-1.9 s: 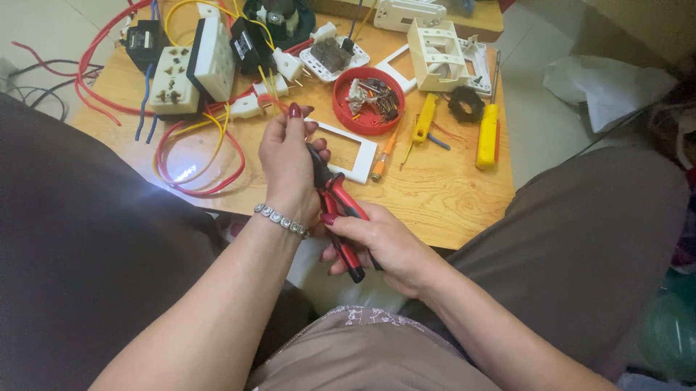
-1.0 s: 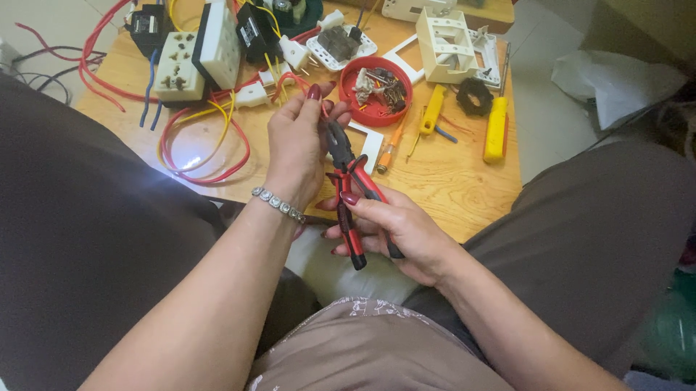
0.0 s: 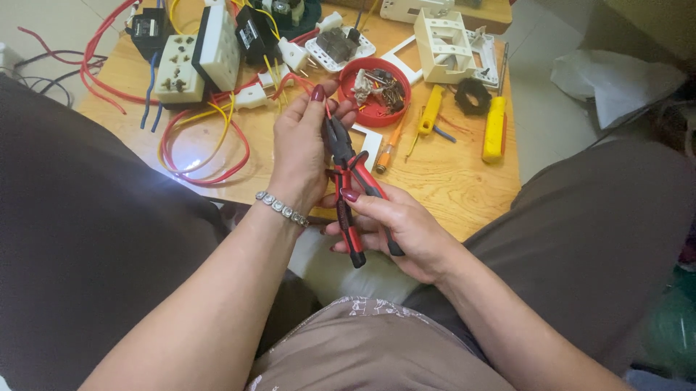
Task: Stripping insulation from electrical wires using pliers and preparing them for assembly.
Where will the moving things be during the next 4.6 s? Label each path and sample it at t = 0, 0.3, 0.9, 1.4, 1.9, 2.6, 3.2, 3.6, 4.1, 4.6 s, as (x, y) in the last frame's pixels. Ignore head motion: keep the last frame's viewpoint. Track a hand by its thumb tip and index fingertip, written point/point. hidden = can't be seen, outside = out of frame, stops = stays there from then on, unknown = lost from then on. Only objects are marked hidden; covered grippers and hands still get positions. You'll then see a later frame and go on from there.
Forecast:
red and black pliers: (349, 176) (349, 175) (351, 178) (337, 182) (345, 181) (392, 131) (397, 130) (397, 131) (395, 138) (388, 140)
short red wire: (304, 85) (304, 84) (295, 91) (279, 99) (274, 87) (283, 81) (289, 89) (299, 97) (305, 111) (316, 109)
left hand: (314, 88)/(331, 85) (313, 90)/(331, 85) (309, 90)/(321, 98) (292, 101)/(304, 106) (290, 84)/(299, 92) (302, 82)/(305, 92) (305, 88)/(308, 98) (320, 94)/(317, 103) (326, 109)/(317, 114) (328, 111)/(312, 110)
right hand: (351, 194)/(334, 193) (350, 196)/(337, 194) (338, 205)/(341, 202) (328, 211)/(328, 212) (333, 208)/(331, 205) (392, 127)/(375, 130) (416, 117)/(385, 119) (399, 138)/(371, 129) (391, 152)/(374, 135) (382, 151)/(366, 141)

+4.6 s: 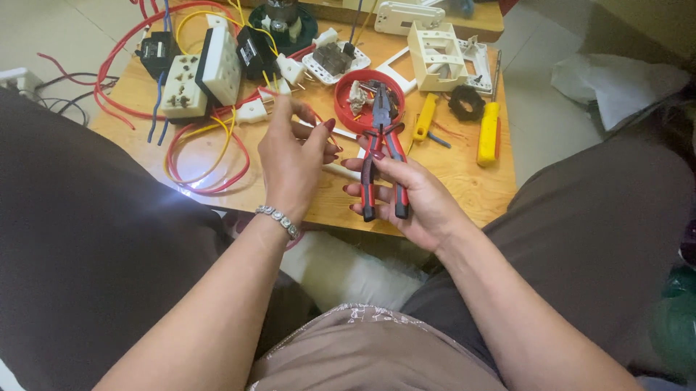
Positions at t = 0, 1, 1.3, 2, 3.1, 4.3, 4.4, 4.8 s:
red and black pliers: (384, 146) (389, 143) (384, 145) (364, 165) (369, 159) (370, 150) stops
short red wire: (315, 119) (323, 136) (330, 129) (327, 121) (334, 125) (339, 128) stops
left hand: (326, 121)/(312, 120) (324, 135)/(321, 132) (323, 135)/(332, 132) (323, 128)/(327, 124) (329, 124)/(331, 123) (338, 128)/(347, 122) stops
right hand: (377, 156)/(364, 147) (382, 155)/(370, 143) (376, 157)/(367, 150) (359, 179)/(351, 175) (360, 171)/(355, 165) (364, 185)/(372, 149) (366, 183)/(379, 142) (358, 183)/(371, 145)

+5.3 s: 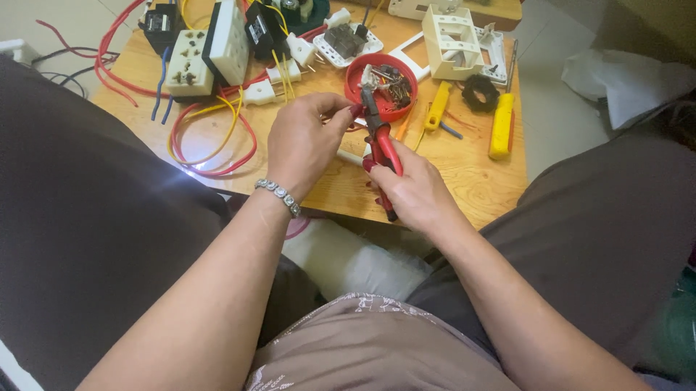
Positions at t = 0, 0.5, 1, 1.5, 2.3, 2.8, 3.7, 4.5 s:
short red wire: (355, 117) (354, 118) (356, 120) (356, 123) (359, 119) (358, 123) (356, 132) (355, 131)
left hand: (349, 116)/(356, 113) (345, 119)/(354, 117) (347, 118)/(354, 114) (348, 121)/(353, 117) (355, 116)/(351, 119) (353, 111)/(357, 118) (349, 125)/(356, 138) (349, 125)/(350, 125)

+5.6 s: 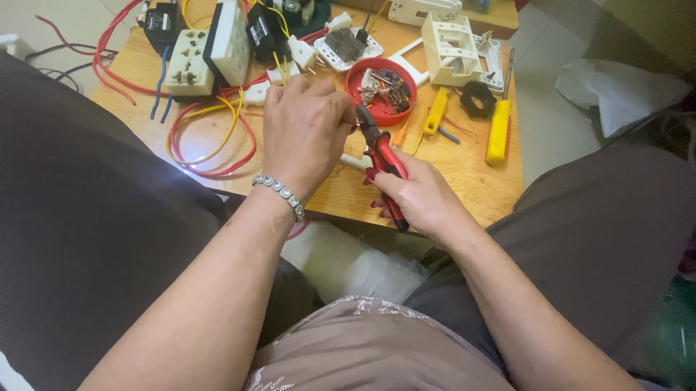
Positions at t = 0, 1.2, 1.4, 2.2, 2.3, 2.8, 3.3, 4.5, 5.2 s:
red and black pliers: (383, 152) (385, 150) (386, 150) (383, 151) (383, 151) (382, 150) (381, 151) (399, 156) (371, 183)
short red wire: (355, 128) (356, 127) (356, 129) (356, 126) (356, 126) (354, 123) (353, 121) (353, 107) (312, 85)
left hand: (353, 117)/(346, 126) (353, 115)/(355, 119) (353, 116)/(351, 126) (347, 122)/(349, 138) (346, 122)/(350, 140) (351, 118)/(353, 137) (349, 121)/(353, 140) (343, 104)/(350, 104) (326, 94)/(316, 95)
right hand: (372, 181)/(370, 178) (372, 173)/(368, 165) (371, 168)/(367, 163) (371, 173)/(369, 166) (371, 173)/(369, 165) (372, 166)/(367, 163) (374, 167)/(369, 163) (402, 174)/(379, 164) (365, 196)/(355, 190)

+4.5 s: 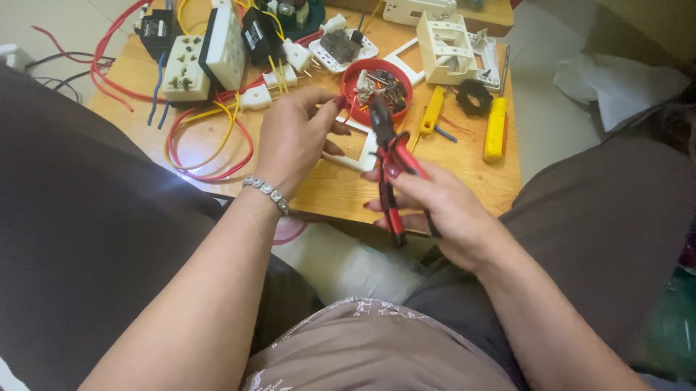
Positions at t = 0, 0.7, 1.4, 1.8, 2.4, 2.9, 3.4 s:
red and black pliers: (395, 156) (367, 184) (362, 184) (361, 183) (354, 180) (343, 188) (347, 176)
short red wire: (348, 109) (307, 88) (316, 87) (309, 88) (308, 78) (281, 70) (292, 63)
left hand: (339, 106)/(345, 106) (321, 96)/(311, 97) (320, 107)/(335, 100) (315, 111)/(331, 101) (314, 102)/(329, 93) (290, 87)/(305, 80) (302, 87)/(313, 78)
right hand: (398, 175)/(375, 165) (361, 197)/(351, 192) (353, 197)/(347, 192) (353, 197)/(346, 196) (346, 199)/(344, 196) (335, 213)/(334, 207) (349, 203)/(335, 190)

